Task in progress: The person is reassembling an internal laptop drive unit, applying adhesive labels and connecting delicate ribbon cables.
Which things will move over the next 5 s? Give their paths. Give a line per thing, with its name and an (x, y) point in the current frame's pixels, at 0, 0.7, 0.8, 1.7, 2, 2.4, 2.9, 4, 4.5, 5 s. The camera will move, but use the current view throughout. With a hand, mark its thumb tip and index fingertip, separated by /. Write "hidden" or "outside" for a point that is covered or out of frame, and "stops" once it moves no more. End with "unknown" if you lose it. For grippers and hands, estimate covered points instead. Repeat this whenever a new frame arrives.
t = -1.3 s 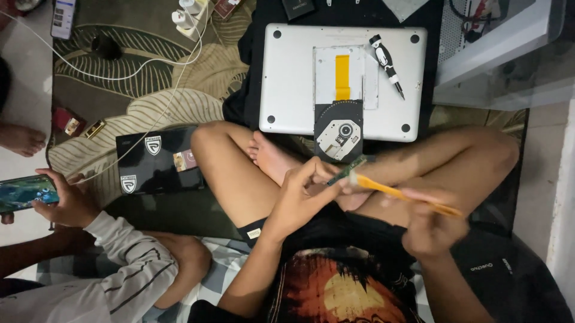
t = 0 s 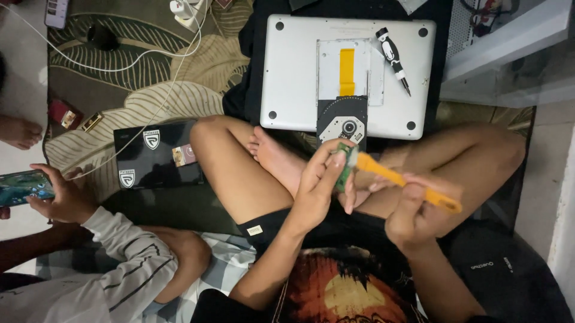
orange-handled brush: (404, 181) (388, 177) (370, 185) (383, 158) (380, 158) (368, 168) (377, 166) (367, 163) (381, 154) (364, 162)
small green circuit board: (344, 168) (343, 159) (338, 151) (349, 155) (343, 156) (345, 157) (340, 143) (334, 144) stops
left hand: (337, 158)/(353, 140) (339, 153)/(351, 141) (325, 144)/(342, 133) (339, 152)/(358, 131) (339, 153)/(350, 128) (338, 151)/(352, 133) (341, 154)/(356, 132) (323, 151)/(331, 125) (334, 158)/(336, 127) (332, 156)/(325, 147)
right hand: (410, 183)/(415, 179) (394, 183)/(395, 181) (366, 184)/(366, 181) (387, 158)/(382, 150) (389, 159)/(381, 150) (372, 162)/(364, 156) (384, 163)/(374, 152) (369, 164)/(360, 158) (380, 151)/(373, 146) (363, 160)/(363, 161)

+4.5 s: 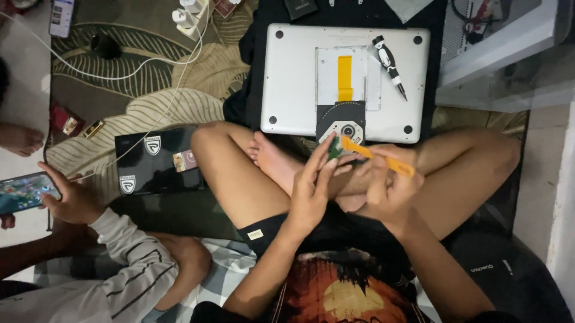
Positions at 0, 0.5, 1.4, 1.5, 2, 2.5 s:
orange-handled brush: (377, 157) (362, 165) (388, 161) (365, 171) (364, 174) (374, 164)
left hand: (332, 162)/(334, 131) (330, 159)/(323, 151) (323, 157)/(322, 138) (323, 156)/(321, 136) (319, 153)/(322, 130) (328, 165)/(331, 140)
right hand: (377, 154)/(370, 149) (361, 163)/(360, 165) (402, 156)/(390, 148) (368, 167)/(360, 165) (368, 172)/(359, 167) (381, 173)/(376, 160)

